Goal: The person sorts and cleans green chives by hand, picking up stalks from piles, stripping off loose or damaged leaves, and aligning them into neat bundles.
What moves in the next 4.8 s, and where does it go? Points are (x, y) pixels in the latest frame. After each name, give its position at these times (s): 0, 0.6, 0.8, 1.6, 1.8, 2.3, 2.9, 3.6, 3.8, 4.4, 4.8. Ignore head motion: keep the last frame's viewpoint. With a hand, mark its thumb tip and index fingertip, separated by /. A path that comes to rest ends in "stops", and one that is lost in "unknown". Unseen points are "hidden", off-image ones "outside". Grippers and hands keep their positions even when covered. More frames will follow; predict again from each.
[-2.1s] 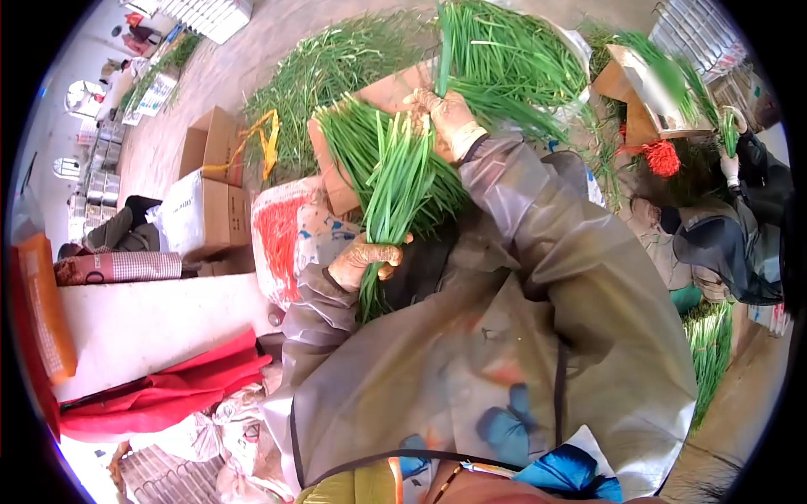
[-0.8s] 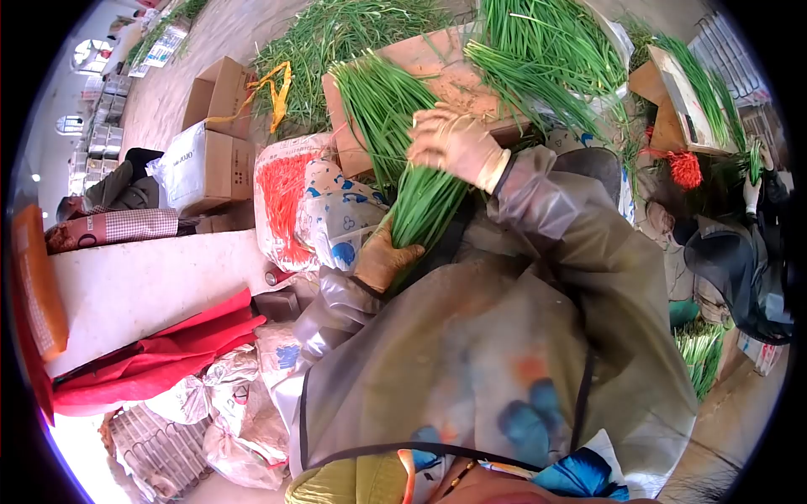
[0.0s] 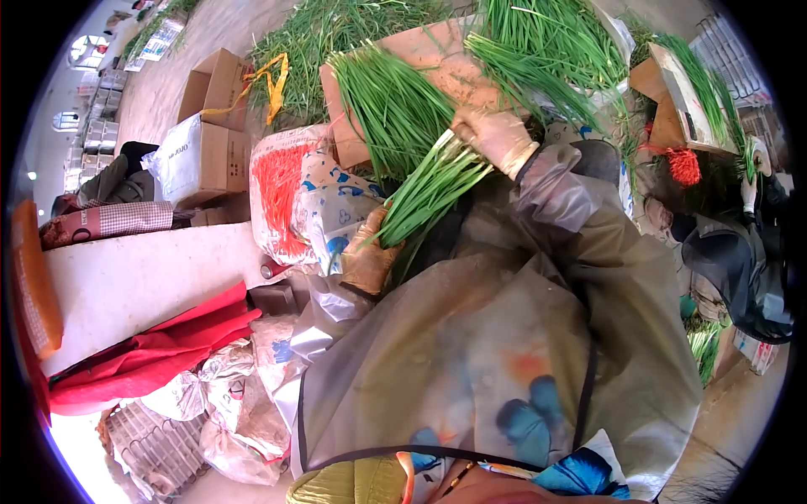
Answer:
bunch of green chives: (426, 192) (418, 183) (422, 182) (393, 181) (395, 183) (392, 185) (377, 190) (382, 192) (385, 198) (381, 197) (396, 190)
left hand: (404, 241)/(387, 207) (414, 250)/(395, 203) (415, 251)/(397, 202) (407, 245)/(386, 206) (411, 244)/(392, 207) (400, 248)/(384, 209) (373, 249)/(382, 257) (368, 238)/(405, 248) (361, 233)/(407, 235) (388, 261)/(406, 247) (402, 258)/(414, 238)
right hand: (457, 129)/(458, 120) (454, 124)/(455, 118) (479, 105)/(482, 99) (432, 166)/(424, 155) (429, 169)/(401, 148) (559, 55)/(538, 50) (458, 108)/(456, 125) (413, 141)/(418, 133) (401, 183)/(402, 171) (530, 80)/(512, 82) (421, 140)/(431, 116)

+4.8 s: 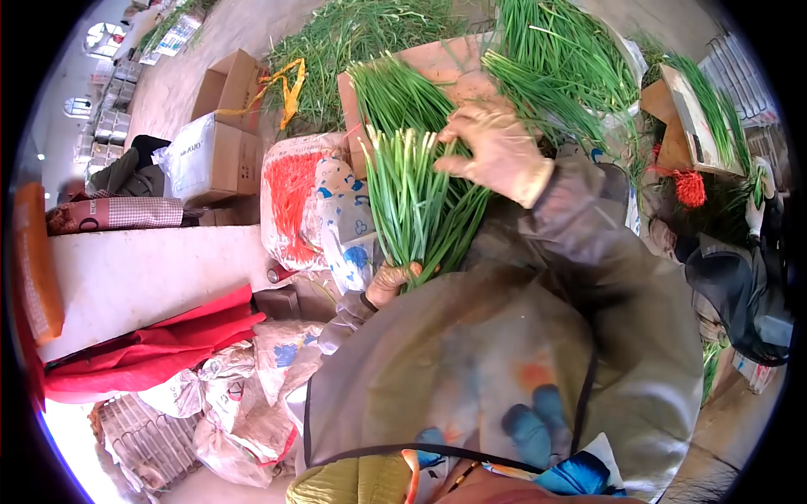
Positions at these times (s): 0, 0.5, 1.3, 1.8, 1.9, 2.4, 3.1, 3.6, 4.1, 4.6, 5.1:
bunch of green chives: (414, 204) (424, 209) (433, 207) (453, 209) (454, 210) (464, 215) (391, 193) (473, 91) (506, 118) (485, 188) (475, 193)
left hand: (417, 271)/(429, 252) (424, 275)/(433, 245) (431, 271)/(437, 250) (388, 220)/(401, 210) (383, 209)/(400, 199) (367, 82)/(400, 65) (392, 261)/(399, 246) (479, 172)/(448, 126) (397, 169)/(382, 120) (451, 150)/(485, 118) (438, 149)/(479, 121)
right hand: (442, 157)/(452, 134) (463, 161)/(457, 156) (488, 127)/(488, 125) (510, 112)/(518, 108) (499, 135)/(508, 123) (469, 149)/(461, 143) (511, 106)/(512, 107) (460, 139)/(452, 117) (521, 180)/(515, 127) (498, 240)/(510, 209) (507, 240)/(517, 215)

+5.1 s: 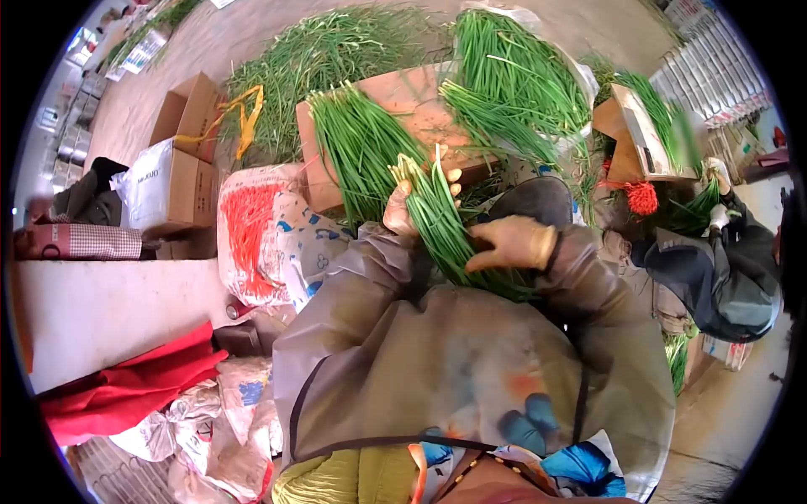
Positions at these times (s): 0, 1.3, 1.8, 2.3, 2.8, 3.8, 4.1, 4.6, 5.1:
bunch of green chives: (439, 224) (448, 228) (452, 235) (465, 252) (477, 252) (334, 195) (354, 197) (338, 177) (428, 214)
left hand: (403, 182)/(441, 153) (415, 182)/(460, 165) (423, 190)/(452, 169) (428, 197)/(437, 191) (448, 200)/(462, 187) (211, 201)/(219, 187) (267, 181)/(272, 166) (441, 227)/(451, 215) (463, 217)/(442, 191)
right hand: (472, 267)/(479, 242) (438, 159)/(438, 156) (543, 52)/(537, 51) (486, 150)/(487, 151) (410, 203)/(408, 196) (531, 135)/(524, 126) (433, 150)/(419, 135) (451, 146)/(444, 133) (448, 129)/(436, 118)

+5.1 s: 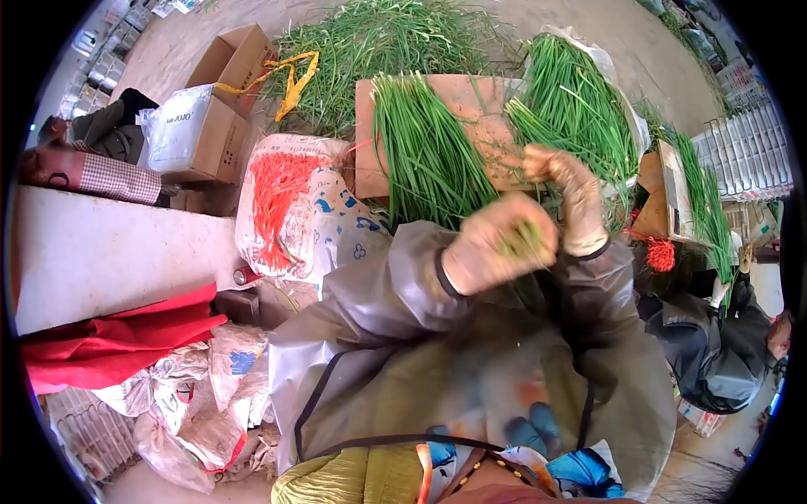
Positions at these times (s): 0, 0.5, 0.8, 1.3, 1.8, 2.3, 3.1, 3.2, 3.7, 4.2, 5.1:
bunch of green chives: (523, 249) (438, 103) (426, 102) (429, 118) (429, 118) (412, 112) (401, 131) (402, 131) (401, 127) (404, 140) (425, 165)
pile of aligned chives: (426, 154) (426, 154) (405, 112) (417, 123) (417, 123) (405, 116) (395, 140) (397, 141) (395, 135) (401, 155) (419, 169)
red tie string: (359, 145) (359, 145) (359, 145) (359, 145) (359, 145) (359, 145) (366, 152) (362, 146) (372, 105) (409, 103) (414, 106)
left hand: (555, 261)/(542, 232) (385, 110)/(366, 103) (416, 111)/(380, 103) (426, 126)/(378, 118) (424, 130)/(379, 121) (423, 130)/(374, 121) (357, 152)/(349, 139) (360, 146)/(353, 150) (362, 104)/(368, 105) (402, 105)/(400, 99) (428, 104)/(432, 98)
right hand: (550, 167)/(535, 150) (437, 127)/(447, 104) (408, 128)/(425, 105) (428, 87)/(426, 84) outside (401, 122)/(425, 108) (393, 132)/(429, 103) (396, 134)/(426, 103) (395, 133)/(428, 104) (396, 133)/(428, 104) (434, 101)/(438, 105)

